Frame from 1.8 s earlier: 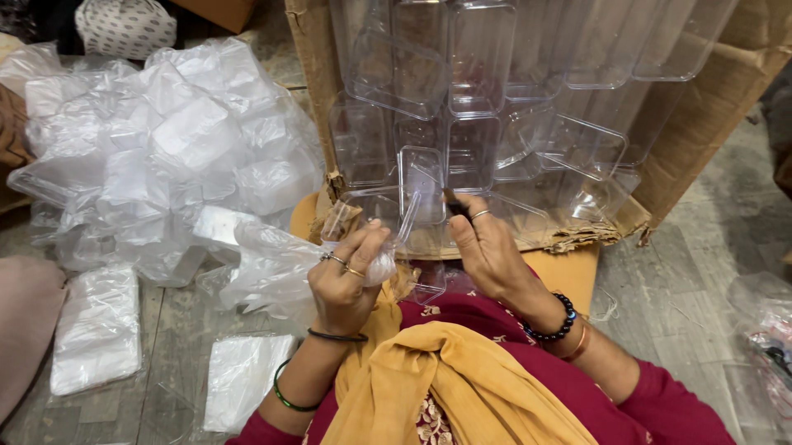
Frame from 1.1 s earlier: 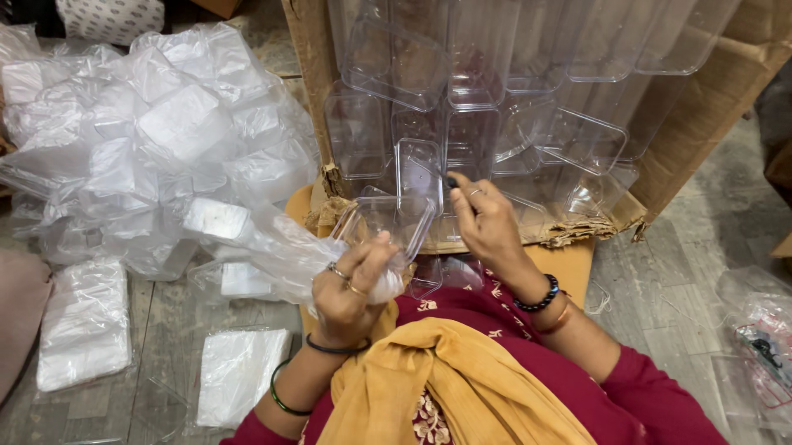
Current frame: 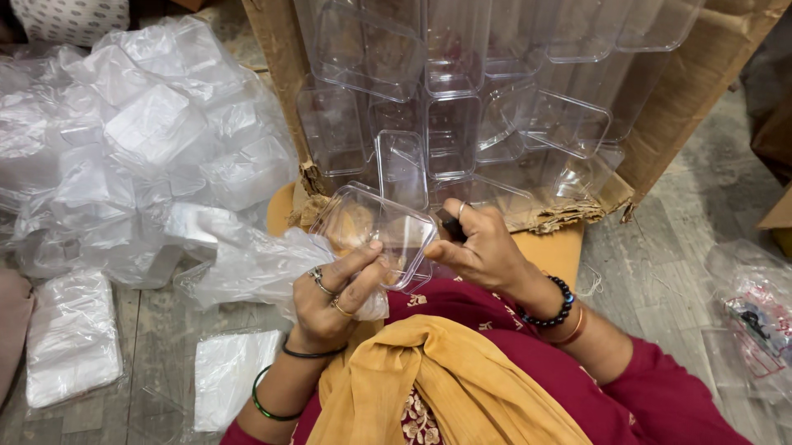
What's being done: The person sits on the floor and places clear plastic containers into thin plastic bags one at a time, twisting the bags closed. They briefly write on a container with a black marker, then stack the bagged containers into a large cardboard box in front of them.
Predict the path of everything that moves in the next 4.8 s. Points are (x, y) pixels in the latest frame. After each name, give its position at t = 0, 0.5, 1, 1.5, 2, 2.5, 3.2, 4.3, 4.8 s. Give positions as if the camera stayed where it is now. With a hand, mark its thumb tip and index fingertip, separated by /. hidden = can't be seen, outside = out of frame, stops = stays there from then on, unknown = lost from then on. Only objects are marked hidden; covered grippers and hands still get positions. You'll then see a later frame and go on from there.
black pen-like tool: (452, 226) (448, 242) (438, 241) (426, 236) (412, 240) (414, 244) (425, 225) (482, 179) (427, 225)
clear plastic container: (376, 235) (380, 243) (378, 240) (365, 220) (366, 223) (373, 224) (368, 232) (351, 209) (362, 200)
thin plastic bag: (272, 266) (272, 258) (275, 268) (269, 266) (274, 265) (279, 262) (294, 255) (366, 281) (373, 282)
left hand: (379, 275)/(380, 262) (383, 286)/(386, 271) (378, 277)/(380, 260) (376, 254)/(370, 228) (390, 270)/(373, 239) (390, 264)/(377, 236) (378, 270)/(371, 245) (333, 208)/(371, 198) (352, 200)/(363, 203)
right hand: (426, 252)/(448, 240) (432, 257)/(443, 266) (416, 258)/(408, 247) (427, 251)/(420, 213) (427, 236)/(421, 223) (422, 256)/(417, 234) (428, 233)/(426, 213) (447, 180)/(451, 158) (428, 237)/(423, 210)

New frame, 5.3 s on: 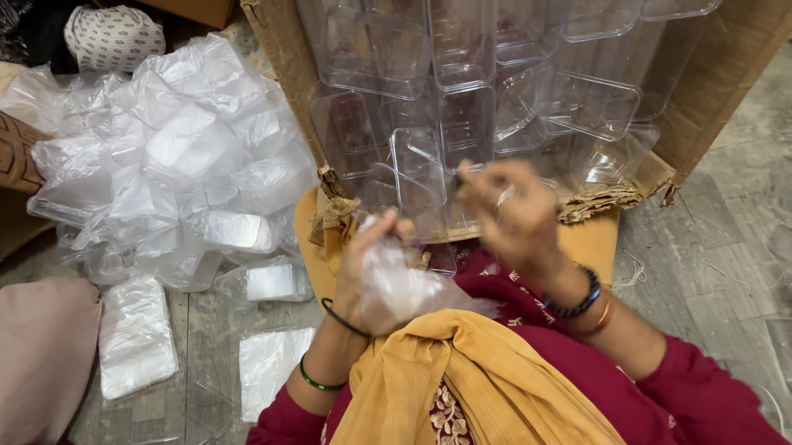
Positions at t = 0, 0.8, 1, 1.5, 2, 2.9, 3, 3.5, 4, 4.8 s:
black pen-like tool: (460, 184) (628, 308) stops
clear plastic container: (394, 204) (344, 233) (375, 237) (374, 232) (382, 229) (413, 210) (412, 211) (404, 213) (404, 216) (411, 228)
thin plastic bag: (402, 282) (339, 316) (378, 313) (357, 315) (376, 310) (398, 300) (397, 301) (383, 307) (377, 311) (392, 306)
left hand: (391, 212)/(396, 219) (338, 249)/(334, 257) (406, 239)/(396, 247) (396, 278)/(359, 288) (409, 273)/(382, 259) (409, 240)/(375, 173) (414, 242)/(376, 175) (398, 238)/(365, 179) (404, 248)/(366, 186) (436, 258)/(400, 194)
right hand: (460, 196)/(453, 165) (658, 262)/(689, 262) (675, 204)/(669, 194) (571, 278)/(593, 257) (563, 286)/(581, 231) (451, 238)/(456, 178) (450, 240)/(453, 181) (446, 244)/(443, 192) (440, 254)/(439, 204) (440, 270)/(438, 211)

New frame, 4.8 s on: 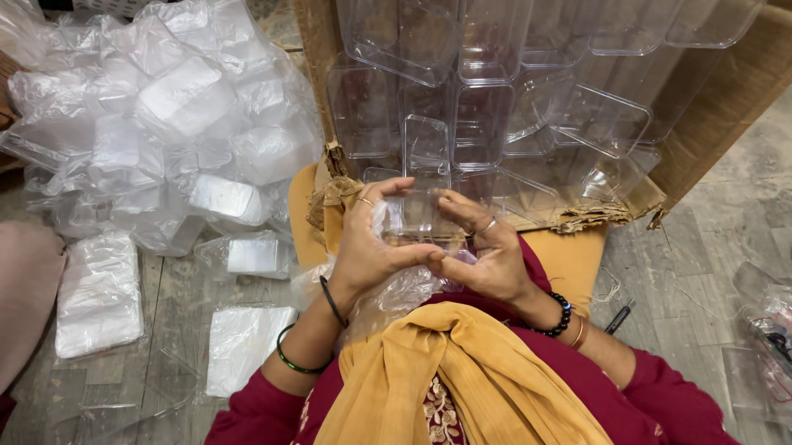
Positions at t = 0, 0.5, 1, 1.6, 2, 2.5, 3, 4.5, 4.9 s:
clear plastic container: (415, 219) (400, 195) (400, 207) (458, 269) (481, 266) (477, 276) (480, 281) (465, 259) (447, 257)
thin plastic bag: (386, 294) (364, 246) (374, 266) (379, 275) (369, 265) (361, 276) (362, 274) (375, 279) (381, 277)
left hand: (436, 252)/(408, 183) (383, 180)/(367, 146) (386, 197)/(377, 167) (439, 230)/(440, 213) (488, 305)/(482, 224) (482, 318)/(477, 238) (481, 326)/(481, 242) (459, 251)/(450, 203) (419, 217)/(430, 208)
right hand: (437, 265)/(444, 206) (439, 254)/(435, 203) (434, 262)/(433, 212) (477, 308)/(472, 253) (493, 314)/(499, 258) (495, 322)/(493, 269) (498, 329)/(495, 279) (490, 284)/(483, 233) (490, 276)/(482, 252)

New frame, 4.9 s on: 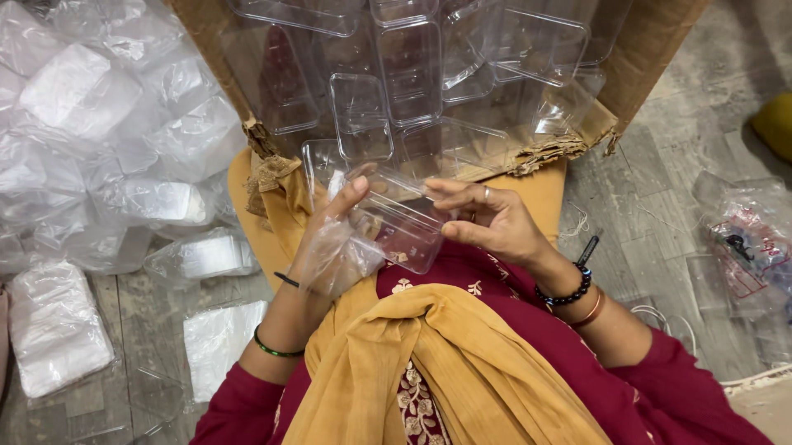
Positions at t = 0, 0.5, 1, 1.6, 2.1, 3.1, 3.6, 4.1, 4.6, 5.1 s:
clear plastic container: (402, 220) (401, 220) (385, 210) (390, 252) (400, 259) (393, 247) (393, 241) (408, 4) outside outside
thin plastic bag: (337, 253) (334, 242) (274, 248) (262, 281) (275, 284) (269, 290) (276, 280) (301, 200) (286, 139) (277, 39)
left hand: (362, 183)/(377, 171) (333, 177)/(366, 165) (420, 251)/(362, 174) (429, 301)/(392, 207) (431, 306)/(400, 209) (410, 258)/(385, 187) (416, 254)/(391, 194) (306, 104)/(305, 85) (242, 41)/(289, 56) outside
right hand: (449, 230)/(438, 207) (417, 252)/(425, 177) (423, 255)/(412, 159) (439, 294)/(421, 226) (449, 299)/(430, 233) (431, 254)/(414, 193) (424, 266)/(407, 204) (395, 65)/outside outside (334, 17)/outside

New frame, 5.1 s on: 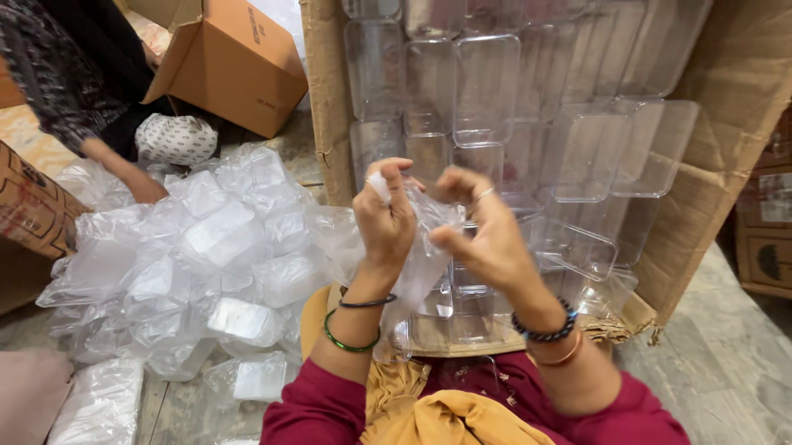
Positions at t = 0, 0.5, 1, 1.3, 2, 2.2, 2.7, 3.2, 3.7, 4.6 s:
clear plastic container: (486, 89) (486, 89) (486, 89) (486, 89) (356, 283) (349, 338) (351, 406) (266, 360) stops
thin plastic bag: (402, 247) (430, 288) (431, 299) (446, 179) (341, 282) (330, 364) (349, 421) (265, 365) stops
clear plastic container: (406, 189) (406, 189) (406, 189) (406, 189) (406, 189) (406, 189) (406, 189) (429, 196) (340, 337) (413, 316)
thin plastic bag: hidden hidden hidden hidden hidden hidden hidden outside (322, 375) (392, 374)
clear plastic lid: (470, 373) (470, 373) (470, 373) (470, 373) (470, 373) (470, 373) (470, 373) (470, 373) (464, 377) (443, 324)
left hand: (395, 162)/(409, 162) (427, 211)/(425, 229) (416, 218)/(433, 232) (432, 96)/(441, 79) (350, 241)/(379, 240) (342, 326)/(368, 326) (312, 385)/(336, 362) (252, 347)/(232, 373) (269, 326)/(300, 283) (365, 311)/(383, 263)
right hand: (437, 232)/(447, 177) (477, 214)/(473, 216) (491, 200)/(468, 213) (538, 97)/(534, 94) (412, 250)/(414, 204) (376, 293)/(363, 277) (349, 315)/(343, 305) (458, 183)/(458, 179) (450, 366)/(451, 353) (435, 357)/(441, 300)

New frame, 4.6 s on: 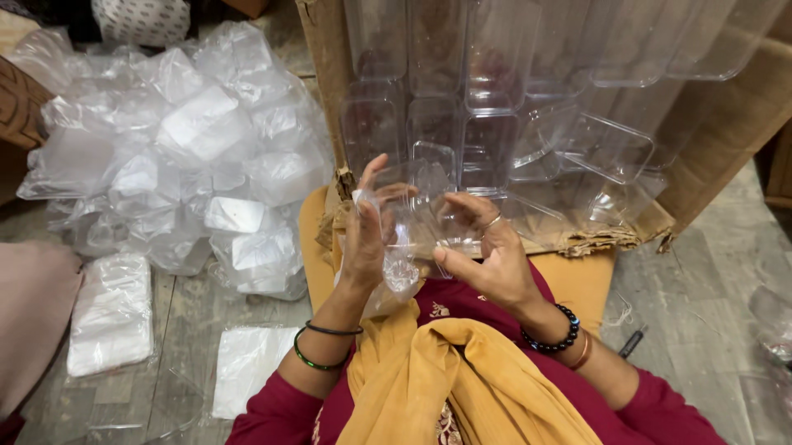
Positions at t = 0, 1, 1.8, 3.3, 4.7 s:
clear plastic container: (415, 213) (403, 210) (423, 58) (422, 57) (323, 292)
thin plastic bag: (390, 269) (382, 269) (380, 241) (369, 242) (315, 331)
clear plastic lid: (445, 222) (427, 207) (423, 55) (422, 54) (325, 289)
left hand: (362, 204)/(383, 157) (412, 213)/(382, 162) (358, 148)/(379, 162) (404, 184)/(421, 189) (309, 281)/(332, 285)
right hand: (435, 255)/(445, 197) (444, 270)/(442, 211) (402, 115)/(433, 57) (466, 151)/(459, 166) (344, 267)/(356, 263)

